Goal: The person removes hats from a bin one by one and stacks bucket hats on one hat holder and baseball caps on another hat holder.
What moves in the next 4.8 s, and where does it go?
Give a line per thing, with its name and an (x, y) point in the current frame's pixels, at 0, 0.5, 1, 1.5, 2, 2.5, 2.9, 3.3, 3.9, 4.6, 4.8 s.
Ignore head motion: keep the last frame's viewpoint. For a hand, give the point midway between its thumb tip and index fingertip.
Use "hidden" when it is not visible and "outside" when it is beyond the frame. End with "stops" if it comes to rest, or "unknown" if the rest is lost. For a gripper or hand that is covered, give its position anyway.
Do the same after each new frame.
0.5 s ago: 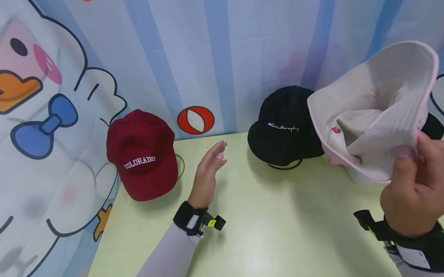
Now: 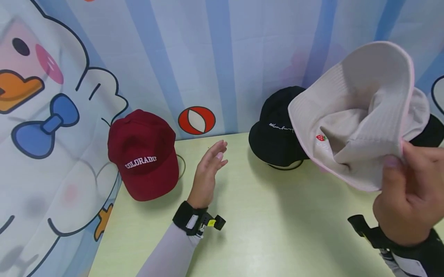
pink bucket hat with beige lining: (355, 119) (326, 129) (298, 138) (272, 149) (255, 153) (246, 161) (243, 169) (241, 174) (239, 174) (235, 174) (231, 172)
left hand: (222, 146) (218, 145) (205, 141) (200, 141) (195, 142) (204, 144) (215, 146) (216, 145) (214, 147) (210, 148) (208, 146)

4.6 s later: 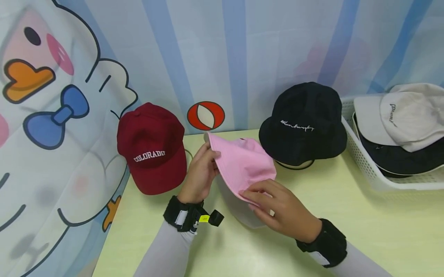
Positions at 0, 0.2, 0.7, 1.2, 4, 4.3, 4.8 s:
pink bucket hat with beige lining: (244, 173) (240, 171) (235, 166) (230, 164) (237, 161) (236, 155) (242, 145)
left hand: (219, 145) (217, 143) (210, 139) (204, 136) (194, 136) (189, 134) (188, 126)
right hand: (244, 195) (244, 195) (257, 181) (269, 164) unknown

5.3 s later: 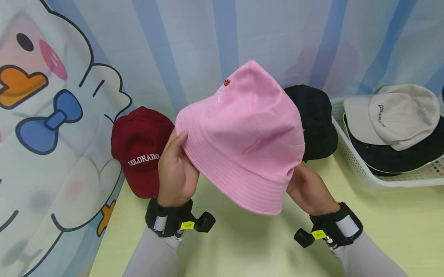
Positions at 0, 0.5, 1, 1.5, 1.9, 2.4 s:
pink bucket hat with beige lining: (244, 136) (253, 126) (264, 116) (275, 108) (286, 105) (295, 101)
left hand: (190, 123) (198, 116) (213, 108) (222, 104) (230, 101) (239, 97)

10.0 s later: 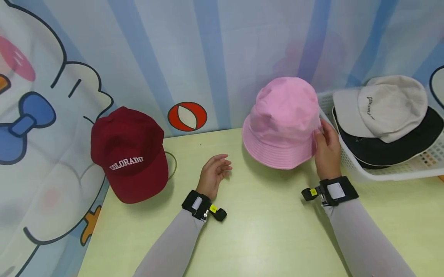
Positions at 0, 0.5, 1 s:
left hand: (225, 156) (226, 164) (233, 167)
right hand: (311, 125) (318, 128) (329, 123)

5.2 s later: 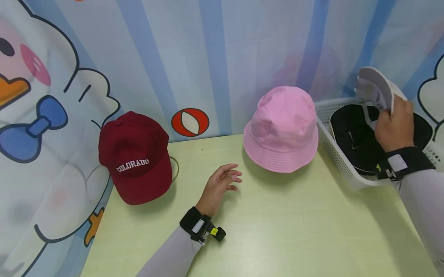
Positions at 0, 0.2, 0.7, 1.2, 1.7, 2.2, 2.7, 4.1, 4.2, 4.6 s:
white baseball cap: hidden (375, 93) (370, 89) (364, 82) (360, 75) (350, 73) (340, 78) (263, 121) (260, 124) (247, 139)

